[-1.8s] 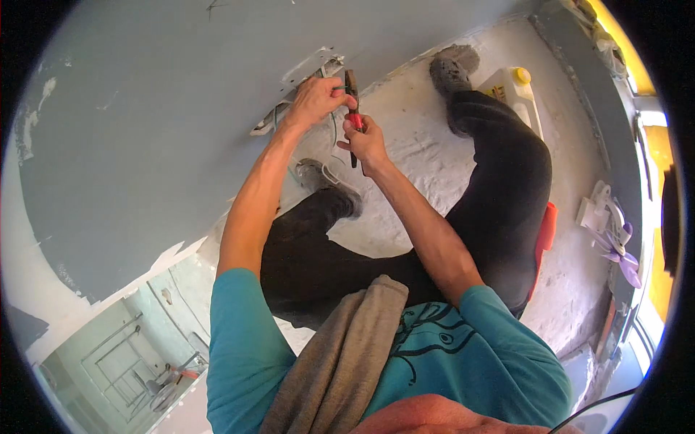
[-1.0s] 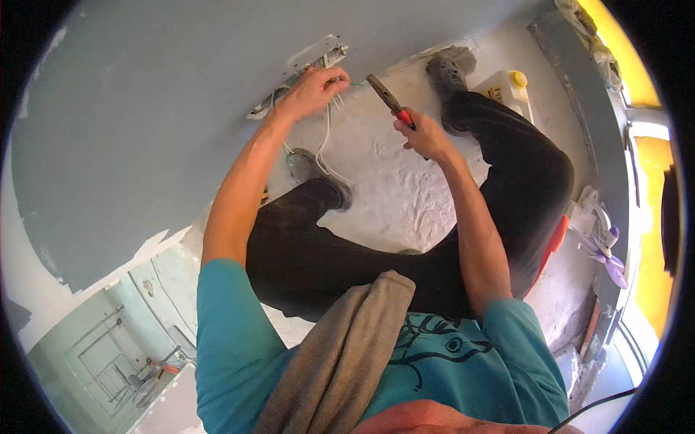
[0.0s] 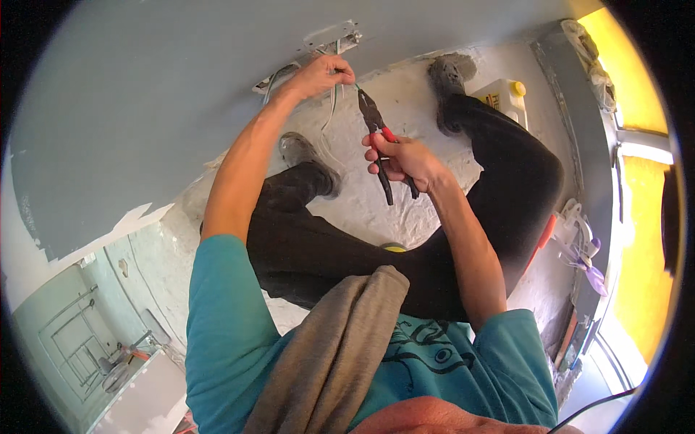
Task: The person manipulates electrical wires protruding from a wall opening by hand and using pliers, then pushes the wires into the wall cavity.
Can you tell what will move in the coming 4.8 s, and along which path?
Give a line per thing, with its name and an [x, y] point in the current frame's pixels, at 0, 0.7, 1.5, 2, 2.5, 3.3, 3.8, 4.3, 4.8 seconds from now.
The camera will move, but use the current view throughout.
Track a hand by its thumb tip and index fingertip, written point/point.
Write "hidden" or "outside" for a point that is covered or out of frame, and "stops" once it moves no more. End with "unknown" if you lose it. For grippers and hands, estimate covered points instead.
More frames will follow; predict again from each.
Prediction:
red-handled pliers: [380, 132] [389, 133] [381, 142] [383, 179] [393, 160] [382, 131] [383, 131] [384, 126] [390, 118]
short green wire: [355, 84] [358, 88] [362, 92] [347, 76] [345, 74] [353, 82] stops
right hand: [376, 134]/[367, 144] [380, 141]/[380, 147] [385, 144]/[373, 148] [389, 177]/[375, 182] [388, 169]/[379, 169] [377, 141]/[368, 143] [381, 138]/[372, 140] [380, 135]/[378, 137] [399, 124]/[401, 121]

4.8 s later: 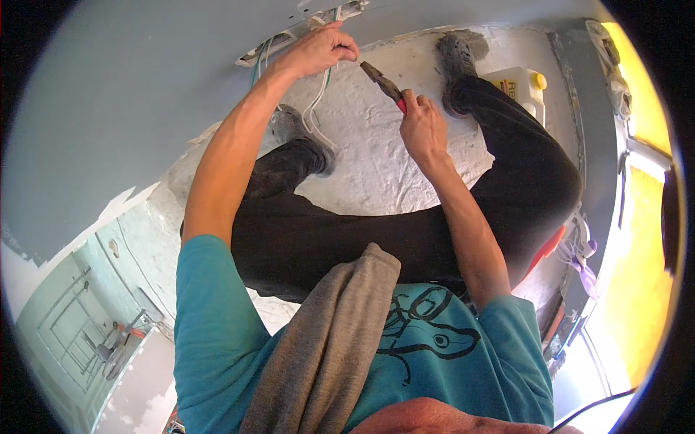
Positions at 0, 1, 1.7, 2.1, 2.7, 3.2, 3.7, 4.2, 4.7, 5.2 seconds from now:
red-handled pliers: [399, 99] [394, 101] [388, 110] [395, 118] [400, 111] stops
short green wire: [355, 59] [357, 59] [359, 56] [351, 50] [345, 43] [334, 39] [350, 23] [354, 26] stops
long green wire: [325, 87] [325, 87] [325, 87] [325, 87] [325, 87] [325, 87] [370, 85] [414, 88] stops
green wire: [256, 67] [256, 67] [256, 67] [256, 67] [253, 72] [261, 84] [301, 101] stops
left hand: [354, 57]/[353, 56] [355, 58]/[357, 56] [350, 71]/[362, 52] [263, 98]/[249, 87] [254, 94]/[255, 92] [264, 106]/[254, 103] [354, 32]/[355, 20] [341, 26]/[349, 17] [339, 27]/[352, 15] [344, 28]/[349, 23]
right hand: [407, 105]/[409, 101] [395, 111]/[397, 108] [395, 123]/[393, 108] [398, 127]/[401, 107] [349, 46]/[349, 45] [339, 36]/[336, 41] [358, 28]/[359, 26] [364, 38]/[363, 31] [370, 25]/[364, 31] [368, 28]/[362, 29]

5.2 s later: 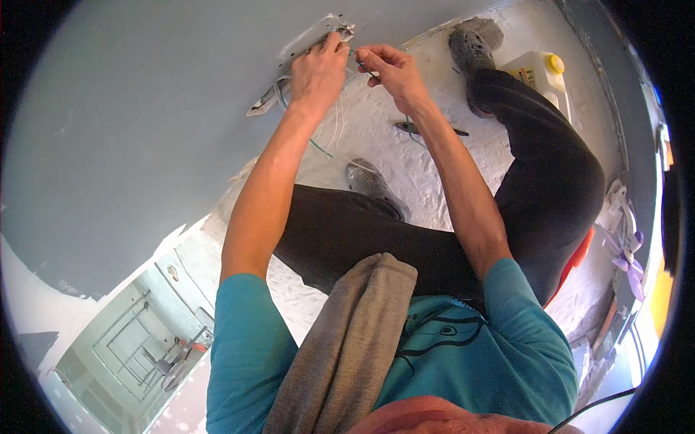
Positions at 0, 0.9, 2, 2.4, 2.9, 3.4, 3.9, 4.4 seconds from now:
long green wire: [407, 117] [390, 105] [400, 88] [403, 85] [401, 90] stops
right hand: [362, 52]/[358, 53] [367, 52]/[367, 48] [364, 44]/[366, 40] [361, 53]/[364, 51] [359, 61]/[363, 56] stops

